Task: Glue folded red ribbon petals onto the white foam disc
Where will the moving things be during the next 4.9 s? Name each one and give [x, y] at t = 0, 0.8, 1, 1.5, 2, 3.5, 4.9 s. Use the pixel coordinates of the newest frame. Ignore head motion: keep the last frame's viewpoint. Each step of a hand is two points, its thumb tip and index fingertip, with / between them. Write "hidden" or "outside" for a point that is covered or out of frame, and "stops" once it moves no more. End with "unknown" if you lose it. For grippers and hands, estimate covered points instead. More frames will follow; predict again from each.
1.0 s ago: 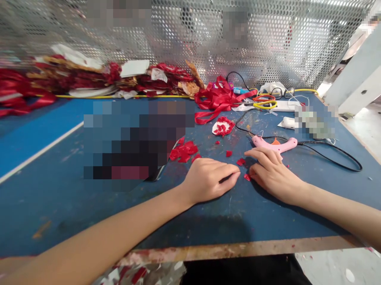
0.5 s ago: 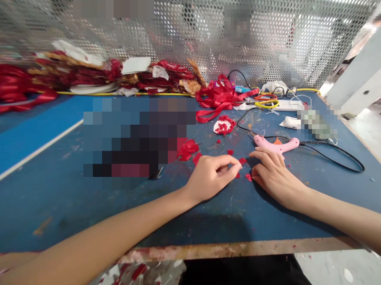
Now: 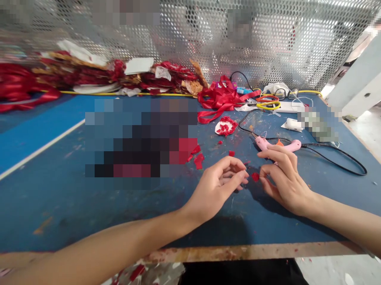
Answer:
red ribbon petal: [255, 177] [254, 183] [253, 184] [251, 183] [253, 184] [255, 186] [254, 188]
left hand: [248, 172]/[244, 172] [255, 182]/[240, 171] [254, 182]/[238, 171] [252, 181]/[233, 170] [252, 185]/[237, 177] [249, 186]/[246, 176] [248, 188]/[252, 182]
right hand: [264, 173]/[259, 178] [262, 181]/[259, 189] [260, 184]/[258, 189] [263, 183]/[256, 190] [260, 183]/[259, 186] [261, 182]/[260, 187] [259, 184]/[258, 190]

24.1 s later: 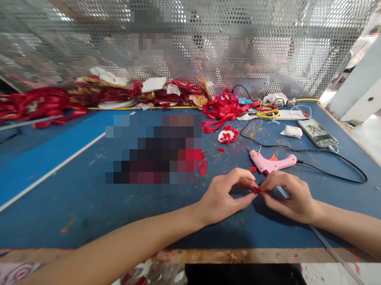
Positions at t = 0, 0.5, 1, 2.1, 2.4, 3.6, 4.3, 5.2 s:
red ribbon petal: [256, 190] [257, 191] [255, 191] [254, 189] [255, 188] [257, 188] [218, 140] hidden
left hand: [254, 196]/[252, 183] [251, 193]/[252, 183] [248, 192]/[257, 188] [248, 188]/[253, 185] [250, 189]/[253, 186] [253, 189]/[256, 188] [216, 143]/[212, 137] [222, 148]/[227, 149]
right hand: [264, 194]/[265, 194] [264, 195]/[265, 199] [262, 192]/[258, 195] [262, 190]/[259, 192] [262, 190]/[261, 193] [262, 191]/[260, 195] [268, 182]/[269, 183] [281, 172]/[271, 167]

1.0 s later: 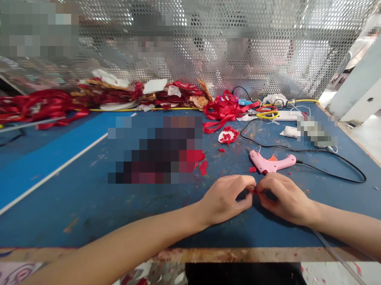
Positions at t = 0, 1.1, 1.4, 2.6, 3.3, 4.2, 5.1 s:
red ribbon petal: [255, 191] [254, 188] [255, 187] [256, 188] [218, 140] hidden hidden
left hand: [248, 191]/[256, 188] [247, 188]/[252, 185] [249, 188]/[253, 185] [252, 189]/[255, 188] [216, 143]/[212, 138] [222, 149]/[227, 149] [240, 178]/[237, 180]
right hand: [262, 192]/[257, 195] [261, 190]/[258, 192] [262, 189]/[260, 192] [261, 191]/[259, 195] [267, 182]/[268, 183] [280, 172]/[270, 167] [285, 169]/[272, 163]

